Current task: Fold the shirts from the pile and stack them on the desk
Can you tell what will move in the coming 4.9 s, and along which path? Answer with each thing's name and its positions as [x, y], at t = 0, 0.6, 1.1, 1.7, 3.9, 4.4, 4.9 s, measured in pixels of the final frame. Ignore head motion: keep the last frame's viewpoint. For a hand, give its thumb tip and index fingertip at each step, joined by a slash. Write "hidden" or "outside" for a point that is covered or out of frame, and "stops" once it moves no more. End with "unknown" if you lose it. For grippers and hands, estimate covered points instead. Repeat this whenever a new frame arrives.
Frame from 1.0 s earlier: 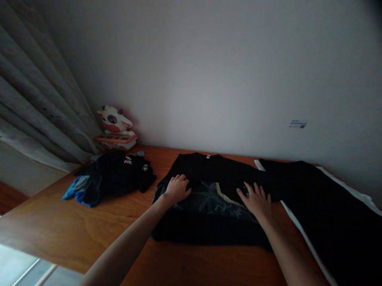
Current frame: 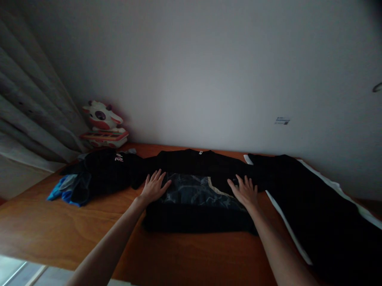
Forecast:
black T-shirt with gray patterned band: [199, 191] [200, 193] [201, 185] [202, 182] [205, 210] [204, 212] [203, 212]
left hand: [169, 183]/[167, 174] [144, 231]/[156, 212] [152, 177]/[152, 176] [169, 192]/[172, 178] [129, 209]/[129, 199] [139, 207]/[138, 211] [147, 207]/[140, 210]
right hand: [231, 180]/[237, 176] [250, 231]/[249, 214] [256, 188]/[255, 189] [242, 211]/[240, 196] unknown

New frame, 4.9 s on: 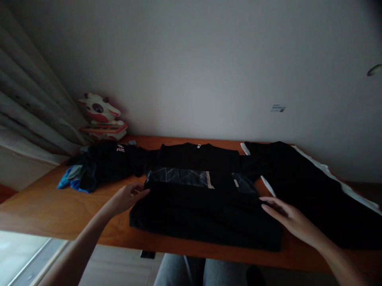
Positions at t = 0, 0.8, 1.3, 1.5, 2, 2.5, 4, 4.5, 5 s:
left hand: [150, 191]/[144, 194] [128, 174]/[119, 180] [150, 197]/[139, 200] [148, 202]/[139, 204] [139, 200]/[139, 198] [139, 202]/[139, 203] [152, 150]/[150, 152] [169, 183]/[172, 172] [154, 177]/[161, 172]
right hand: [264, 208]/[260, 198] [282, 197]/[278, 193] [265, 205]/[268, 212] [264, 215]/[270, 221] [267, 215]/[262, 203] [266, 221]/[262, 224] [211, 181]/[209, 182] [209, 179]/[209, 181] [190, 163]/[193, 164]

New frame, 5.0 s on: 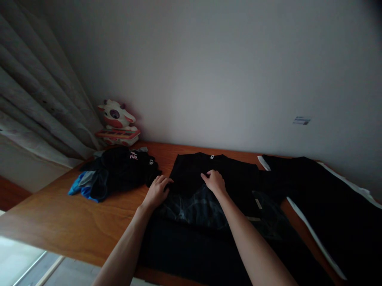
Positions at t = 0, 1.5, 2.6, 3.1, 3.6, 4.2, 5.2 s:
left hand: [166, 188]/[173, 183] [186, 169]/[187, 162] [202, 181]/[200, 172] [203, 182]/[201, 172] [203, 182]/[202, 173] [203, 181]/[200, 171] [225, 173]/[222, 172]
right hand: [203, 174]/[207, 176] [196, 188]/[195, 182] [212, 177]/[211, 176] [266, 174]/[271, 171] [280, 182]/[284, 184] [255, 203]/[246, 184] [248, 201]/[244, 195]

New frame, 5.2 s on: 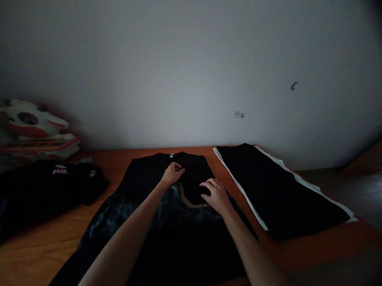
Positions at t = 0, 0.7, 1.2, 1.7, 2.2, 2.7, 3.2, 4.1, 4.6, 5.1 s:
black T-shirt with gray patterned band: [169, 214] [168, 212] [168, 212] [166, 211] [167, 212] [169, 212] [168, 212] [172, 202] stops
left hand: [182, 170]/[181, 169] [179, 177]/[179, 175] [179, 177]/[179, 175] [178, 177]/[179, 175] [175, 177]/[166, 170] [175, 177]/[166, 171] unknown
right hand: [203, 192]/[199, 187] [201, 166]/[201, 162] [194, 165]/[199, 161] [188, 194]/[194, 177] [189, 175]/[193, 168] [189, 169]/[196, 163] [184, 182]/[189, 173] [182, 177]/[187, 167] [185, 185]/[187, 181] [236, 217]/[240, 209]

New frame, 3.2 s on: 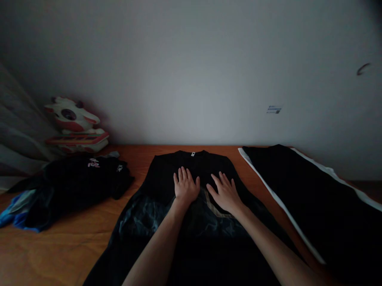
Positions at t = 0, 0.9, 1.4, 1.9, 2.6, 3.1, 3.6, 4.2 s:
black T-shirt with gray patterned band: [191, 214] [194, 204] [197, 208] [197, 209] stops
right hand: [208, 184]/[213, 174] [205, 177]/[210, 167] [211, 189]/[211, 183] [277, 237]/[278, 225] [285, 231]/[281, 218] [287, 238]/[293, 237] [268, 248]/[256, 227] [281, 224]/[278, 221]

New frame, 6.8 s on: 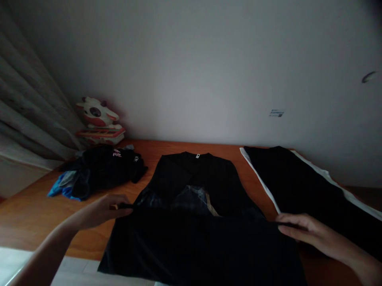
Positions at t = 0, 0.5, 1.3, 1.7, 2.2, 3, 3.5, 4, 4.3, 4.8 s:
black T-shirt with gray patterned band: [199, 216] [199, 189] [197, 179] [196, 180] [196, 213] [198, 212] [193, 210] stops
left hand: [132, 211]/[126, 214] [157, 152]/[154, 154] [167, 169]/[167, 166] [142, 197]/[134, 202] [123, 226]/[116, 225] [156, 164]/[155, 163] [196, 186]/[198, 177] [162, 175]/[159, 168] [161, 173]/[154, 171] [162, 173]/[161, 174]
right hand: [280, 228]/[279, 233] [245, 159]/[248, 163] [238, 179]/[238, 174] [256, 202]/[261, 211] [274, 243]/[278, 245] [244, 173]/[245, 175] [200, 181]/[199, 174] [228, 179]/[233, 172] [230, 178]/[235, 175] [236, 190]/[235, 187]

